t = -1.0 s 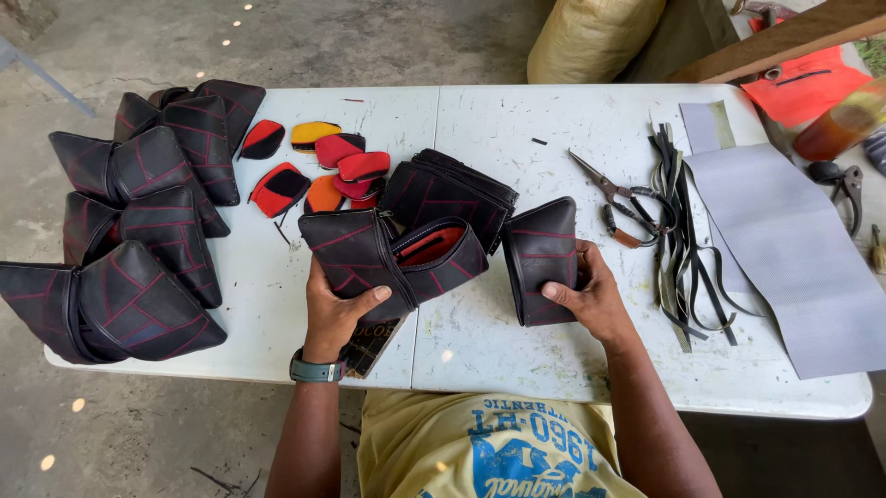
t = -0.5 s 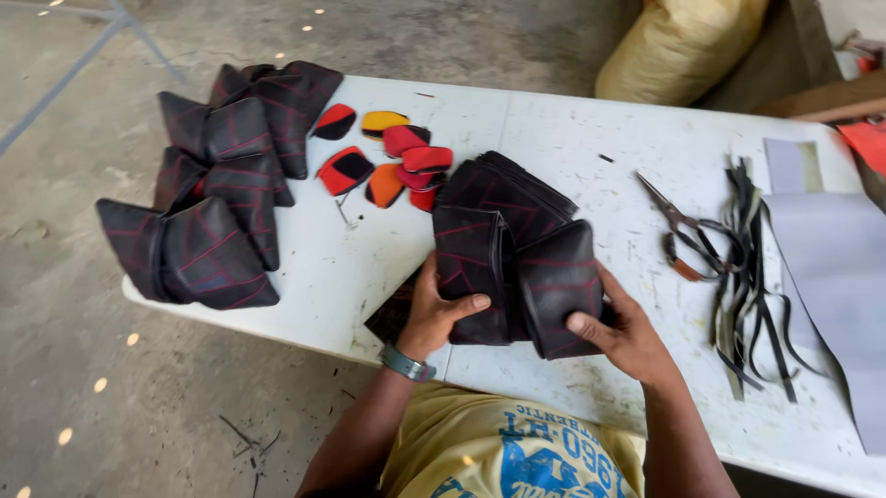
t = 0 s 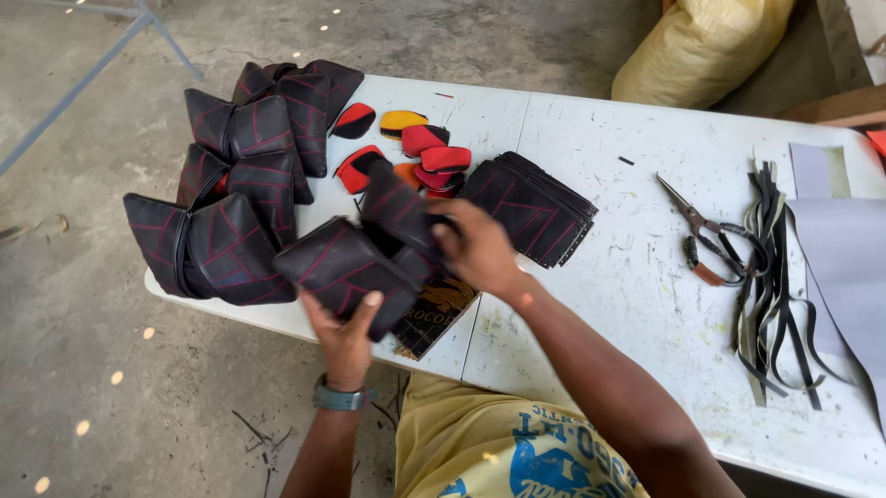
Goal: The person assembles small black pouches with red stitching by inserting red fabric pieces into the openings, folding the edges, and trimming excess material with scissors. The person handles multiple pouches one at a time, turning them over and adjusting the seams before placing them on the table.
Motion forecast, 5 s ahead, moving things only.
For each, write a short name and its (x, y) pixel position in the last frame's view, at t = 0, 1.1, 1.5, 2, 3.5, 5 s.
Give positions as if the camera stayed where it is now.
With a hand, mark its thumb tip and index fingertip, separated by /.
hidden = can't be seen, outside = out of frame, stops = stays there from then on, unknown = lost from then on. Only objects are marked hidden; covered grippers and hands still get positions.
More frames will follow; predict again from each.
black zip pouch with red stitching: (345, 274) (324, 277) stops
black zip pouch with red stitching: (401, 214) (361, 216) stops
flat black red-stitched pouch piece: (534, 203) (565, 210) (574, 217) (653, 114) (575, 285) (651, 249)
flat black box with gold lettering: (438, 307) (499, 274) (497, 283) (502, 264) (514, 255) (514, 255)
left hand: (374, 295)/(319, 264) (506, 308)/(501, 265) (508, 312)/(504, 270) (520, 283)/(510, 247) (558, 284)/(558, 254) (604, 274)/(631, 212)
right hand: (439, 231)/(436, 209) (607, 201)/(601, 213) (614, 217)/(608, 217) (673, 170)/(673, 162) (615, 289)/(609, 294) (661, 273)/(655, 279)

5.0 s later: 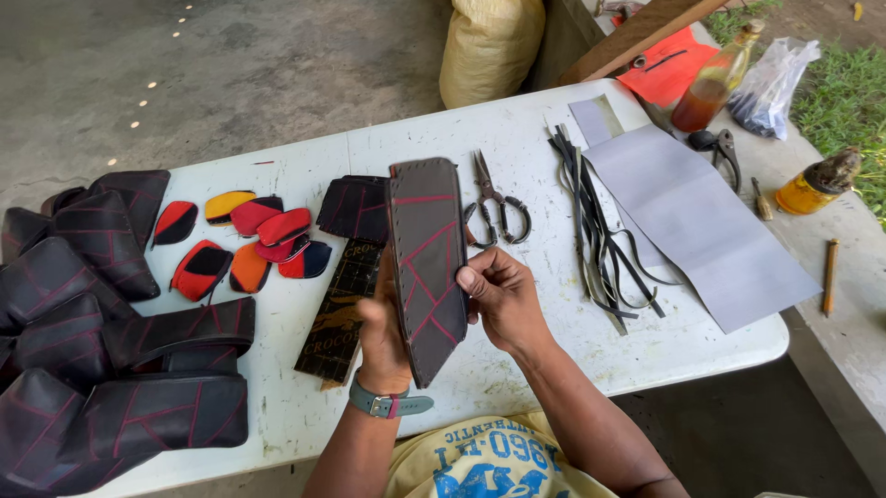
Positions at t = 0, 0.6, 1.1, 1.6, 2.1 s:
flat black red-stitched pouch piece: (428, 266) (454, 222) (452, 217) (499, 255) (469, 259)
left hand: (386, 311)/(413, 234) (445, 311)/(436, 267) (441, 275)/(454, 246) (455, 290)/(447, 225) (463, 282)/(441, 233)
right hand: (467, 273)/(469, 278) (484, 248)/(471, 241) (495, 264)/(480, 250) (512, 266)/(501, 243) (497, 284)/(506, 250)

